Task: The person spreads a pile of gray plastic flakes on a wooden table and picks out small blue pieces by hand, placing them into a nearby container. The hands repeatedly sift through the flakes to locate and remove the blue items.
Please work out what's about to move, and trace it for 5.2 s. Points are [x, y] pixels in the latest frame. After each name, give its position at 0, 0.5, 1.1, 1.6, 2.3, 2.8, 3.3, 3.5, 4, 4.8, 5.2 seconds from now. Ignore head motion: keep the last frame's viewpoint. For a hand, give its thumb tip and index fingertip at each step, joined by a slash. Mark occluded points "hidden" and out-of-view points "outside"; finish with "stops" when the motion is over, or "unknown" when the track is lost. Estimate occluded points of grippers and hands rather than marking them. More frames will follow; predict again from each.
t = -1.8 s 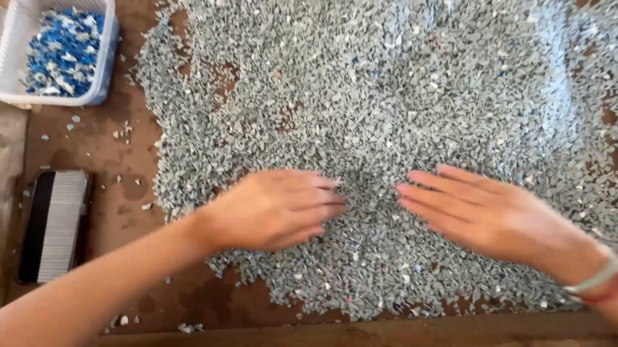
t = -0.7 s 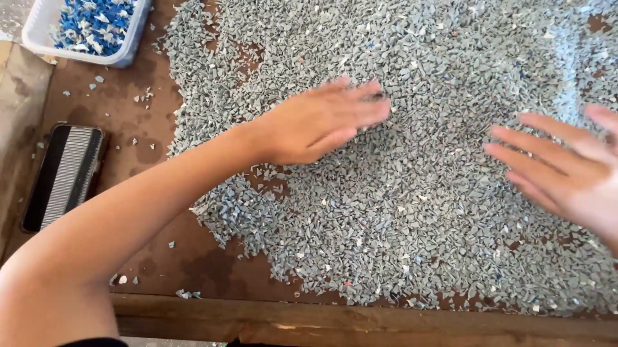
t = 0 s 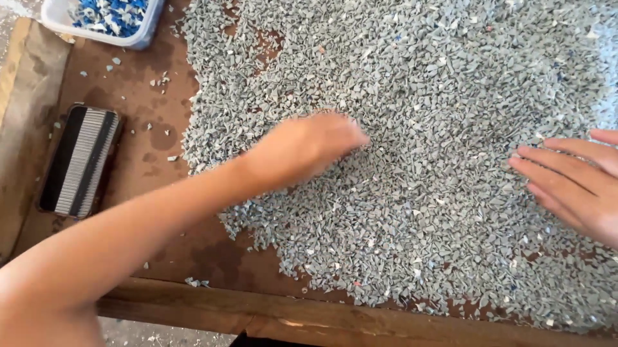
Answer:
pile of gray plastic flakes: [415, 135] [414, 133] [408, 122] stops
left hand: [330, 158]/[354, 165] [332, 157]/[351, 110] [349, 123]/[350, 122] [343, 122]/[344, 124] [321, 106]/[334, 119] [341, 111]/[342, 102] [268, 147]/[270, 148] [254, 174]/[273, 170] [259, 197]/[268, 194] [264, 185]/[274, 181] [264, 184]/[274, 180]
right hand: [543, 185]/[510, 162] [546, 182]/[518, 157] [542, 187]/[521, 164] [544, 186]/[525, 161] [546, 184]/[528, 162] [551, 183]/[528, 158] [405, 159]/[387, 138] [349, 107]/[348, 106] [350, 104]/[348, 90] [354, 98]/[348, 100] [342, 102]/[340, 95]

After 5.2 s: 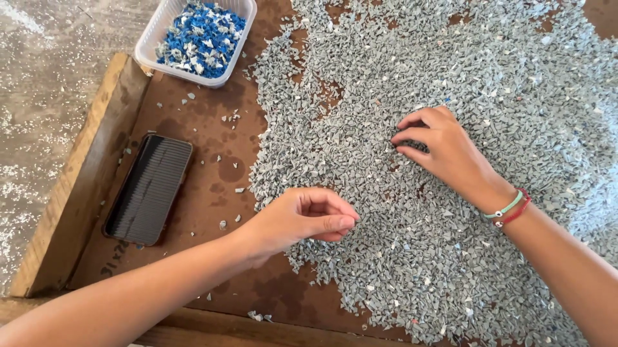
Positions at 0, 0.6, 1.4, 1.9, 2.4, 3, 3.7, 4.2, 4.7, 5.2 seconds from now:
pile of gray plastic flakes: [449, 164] [449, 164] [449, 164] [449, 164] [449, 164] [438, 156] [434, 150] [430, 145] [439, 150] [433, 147]
left hand: [351, 221]/[355, 218] [349, 220]/[352, 216] [290, 133]/[296, 127] [221, 64]/[225, 55] [240, 81]/[246, 75] [268, 111]/[273, 102] [220, 49]/[221, 53] [291, 70]/[296, 72] [376, 73]/[387, 41] [380, 140]/[395, 107]
right hand: [401, 149]/[399, 143] [398, 154]/[399, 144] [405, 145]/[410, 143] [423, 134]/[421, 140] [421, 139]/[395, 131] [395, 250]/[379, 184] [347, 151]/[349, 102] [353, 190]/[351, 132] [444, 241]/[423, 173] [455, 248]/[449, 192]

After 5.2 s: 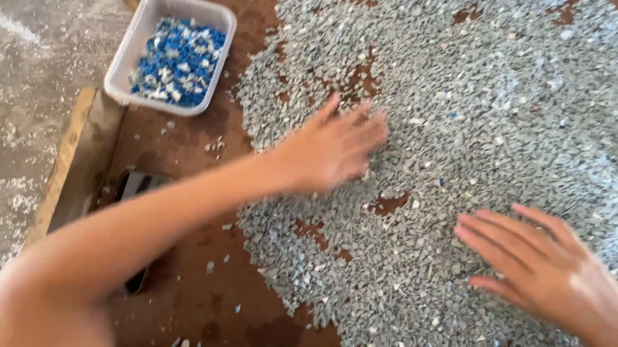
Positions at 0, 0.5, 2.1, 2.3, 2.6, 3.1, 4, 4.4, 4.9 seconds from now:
pile of gray plastic flakes: [439, 164] [449, 179] [449, 179] [451, 195] [456, 201] [473, 213] [453, 214] [447, 205] [447, 205]
left hand: [378, 172]/[395, 131] [387, 89]/[370, 94] [411, 32]/[443, 12] [436, 225]/[464, 264] [485, 286]/[525, 264] [384, 302]/[422, 264] [365, 290]/[381, 253] [368, 298]/[380, 263] [371, 302]/[376, 270]
right hand: [466, 285]/[458, 228] [490, 261]/[479, 233] outside outside outside [498, 260]/[485, 222] [404, 338]/[377, 251] [436, 248]/[435, 199] [420, 202]/[416, 186]

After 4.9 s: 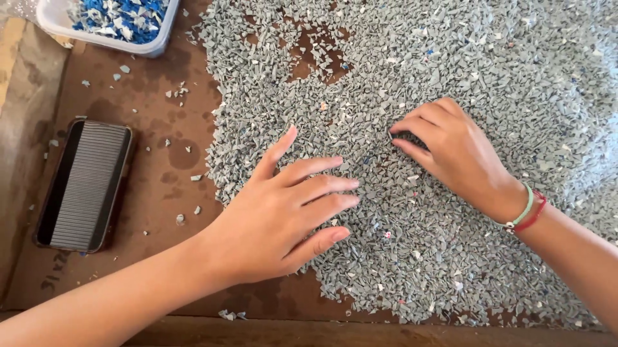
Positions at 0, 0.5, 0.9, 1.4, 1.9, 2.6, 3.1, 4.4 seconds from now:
left hand: [346, 231]/[352, 204] [344, 225]/[354, 206] [340, 221]/[349, 218] [342, 223]/[350, 219] [341, 224]/[350, 224] [342, 237]/[354, 236] [280, 265]/[299, 270] [288, 238]/[307, 245]
right hand: [398, 147]/[394, 130] [424, 146]/[424, 143] [421, 141]/[416, 138] [453, 160]/[438, 151] [442, 162]/[437, 150] [437, 158]/[435, 150] [443, 136]/[444, 131] [399, 161]/[393, 153]

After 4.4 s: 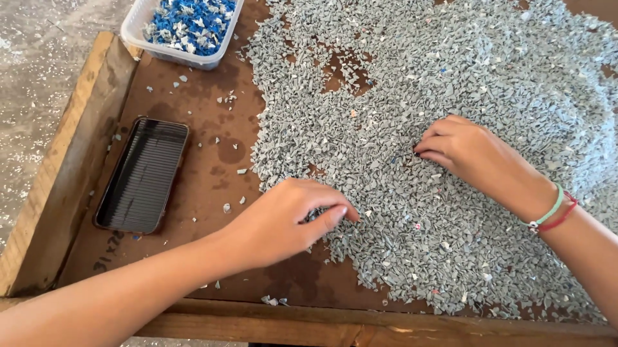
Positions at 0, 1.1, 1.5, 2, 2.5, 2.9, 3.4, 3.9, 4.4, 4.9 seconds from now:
pile of gray plastic flakes: [439, 149] [439, 149] [439, 149] [455, 152] [453, 155] [467, 174] [454, 181] [468, 182] [436, 166] [464, 183]
left hand: [344, 211]/[357, 222] [326, 215]/[331, 217] [320, 250]/[321, 245] [468, 273]/[513, 259] outside outside outside outside outside outside
right hand: [424, 163]/[417, 157] [189, 11]/[188, 11] outside outside unknown

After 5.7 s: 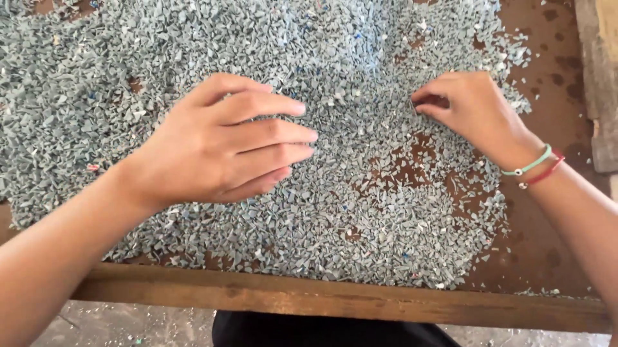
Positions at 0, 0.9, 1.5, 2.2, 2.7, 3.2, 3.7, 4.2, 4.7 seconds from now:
left hand: [295, 168]/[311, 147] [294, 164]/[304, 156] [273, 145]/[282, 140] [296, 146]/[290, 145] [276, 122]/[275, 123] stops
right hand: [417, 112]/[413, 102] [432, 99]/[430, 94] [420, 99]/[416, 87] [410, 117]/[409, 109] [399, 138]/[394, 129] [396, 137]/[391, 128] [401, 138]/[398, 131] [399, 137]/[397, 130] [399, 142]/[398, 136]

